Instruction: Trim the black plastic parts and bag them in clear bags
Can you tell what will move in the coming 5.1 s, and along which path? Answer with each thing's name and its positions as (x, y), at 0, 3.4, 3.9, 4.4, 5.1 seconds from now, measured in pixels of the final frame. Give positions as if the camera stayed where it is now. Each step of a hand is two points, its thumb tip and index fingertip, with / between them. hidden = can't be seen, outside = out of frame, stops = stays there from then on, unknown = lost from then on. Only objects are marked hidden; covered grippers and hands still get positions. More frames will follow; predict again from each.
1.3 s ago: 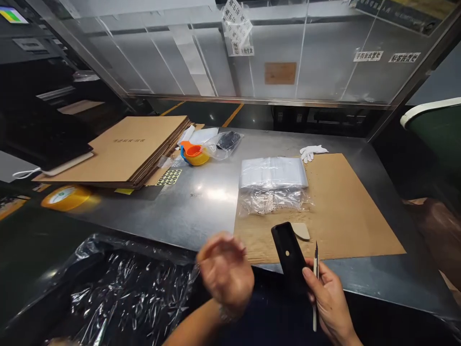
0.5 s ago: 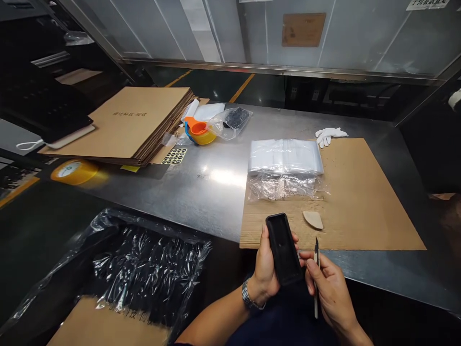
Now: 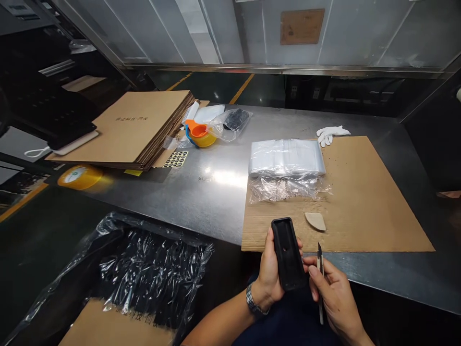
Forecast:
black plastic shell: (288, 254) hidden hidden (283, 243) (284, 273)
silver utility knife: (321, 284) outside outside outside (362, 231)
black plastic shell: hidden outside outside (441, 158) (355, 205)
black plastic shell: hidden outside outside outside (367, 195)
right hand: (309, 266)/(303, 260) outside outside (457, 171)/(456, 156) (356, 230)/(347, 228)

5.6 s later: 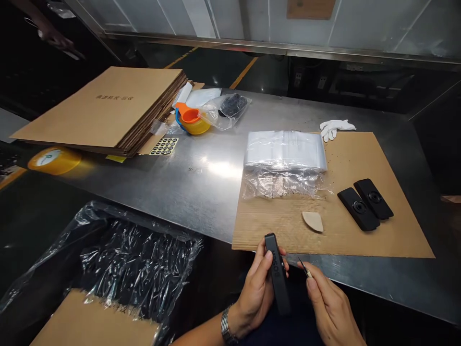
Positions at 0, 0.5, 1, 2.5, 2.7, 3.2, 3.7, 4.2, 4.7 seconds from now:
black plastic shell: (277, 274) (278, 270) (284, 271) (285, 273) (286, 274) (286, 277) (284, 279) (283, 283) (265, 273)
silver utility knife: (310, 279) (305, 277) (301, 274) (305, 269) (302, 274) (302, 278) (301, 269) (300, 238) (292, 221)
left hand: (272, 251)/(277, 243) (272, 251)/(268, 234) (279, 260)/(269, 240) (281, 267)/(271, 245) (282, 269)/(272, 245) (283, 272)/(273, 246) (282, 276)/(272, 248) (275, 266)/(271, 246) (256, 242)/(276, 234)
right hand: (309, 283)/(298, 266) (303, 283)/(293, 257) (302, 281)/(294, 257) (307, 272)/(298, 252) (303, 278)/(294, 255) (305, 282)/(295, 257) (302, 274)/(296, 253) (299, 239)/(298, 232) (297, 226)/(292, 215)

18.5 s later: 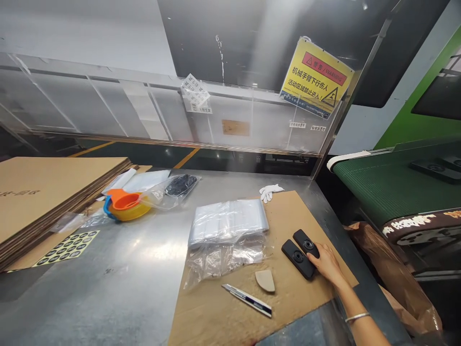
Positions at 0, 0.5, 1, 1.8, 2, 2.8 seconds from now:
black plastic shell: (298, 259) (298, 259) (285, 288) outside outside outside
beige wedge-shaped pad: (265, 281) (265, 281) (265, 281) (262, 276) (259, 292) (252, 345)
right hand: (309, 251)/(311, 246) (310, 252)/(312, 243) (289, 297)/(285, 276) (260, 285)/(257, 271) (255, 308)/(248, 284) outside/(244, 314)

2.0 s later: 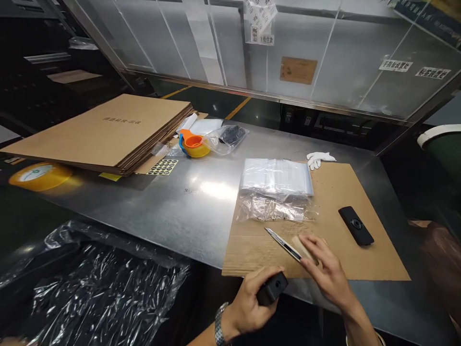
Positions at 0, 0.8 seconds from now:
beige wedge-shaped pad: (301, 247) (293, 282)
left hand: (276, 296)/(285, 271) (270, 268)/(282, 268)
right hand: (301, 258)/(295, 237) (295, 290)/(293, 259)

